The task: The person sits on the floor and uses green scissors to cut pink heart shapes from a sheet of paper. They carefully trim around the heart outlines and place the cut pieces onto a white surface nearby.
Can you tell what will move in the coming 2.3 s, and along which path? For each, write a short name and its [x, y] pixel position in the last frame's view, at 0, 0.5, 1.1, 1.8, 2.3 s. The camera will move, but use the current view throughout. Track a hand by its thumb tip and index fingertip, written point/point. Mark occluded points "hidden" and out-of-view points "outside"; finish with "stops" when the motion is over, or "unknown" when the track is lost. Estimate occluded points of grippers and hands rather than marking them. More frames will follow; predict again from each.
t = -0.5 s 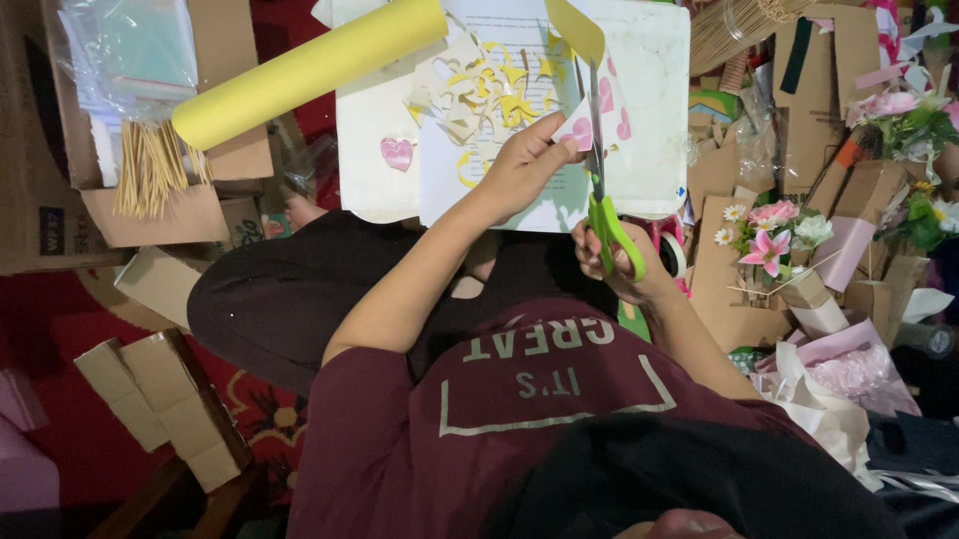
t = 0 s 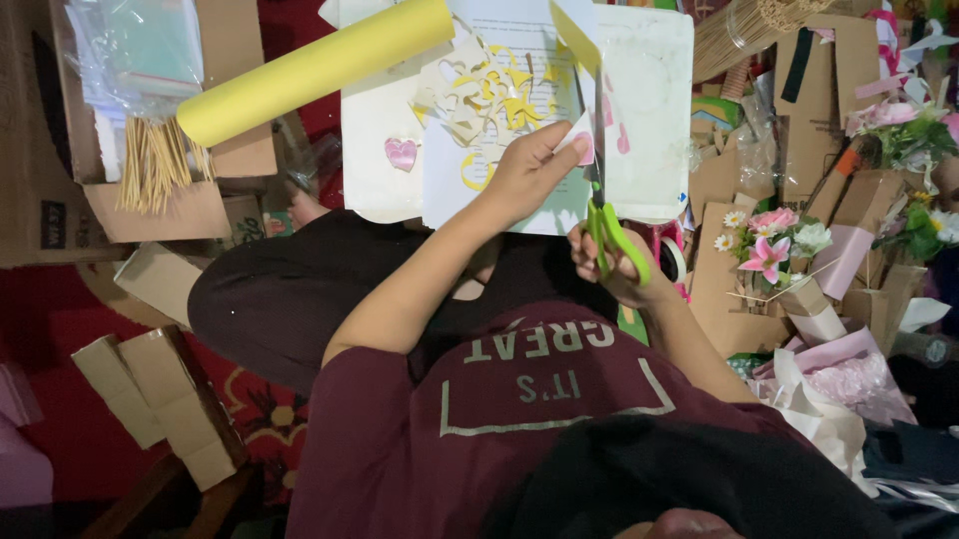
yellow-backed sheet with pink hearts: [604, 108] [607, 113] [602, 123] [596, 124] [585, 103]
left hand: [579, 140]/[567, 164] [583, 144]/[568, 170] [571, 151]/[559, 169] [560, 152]/[556, 167] [552, 124]/[555, 134]

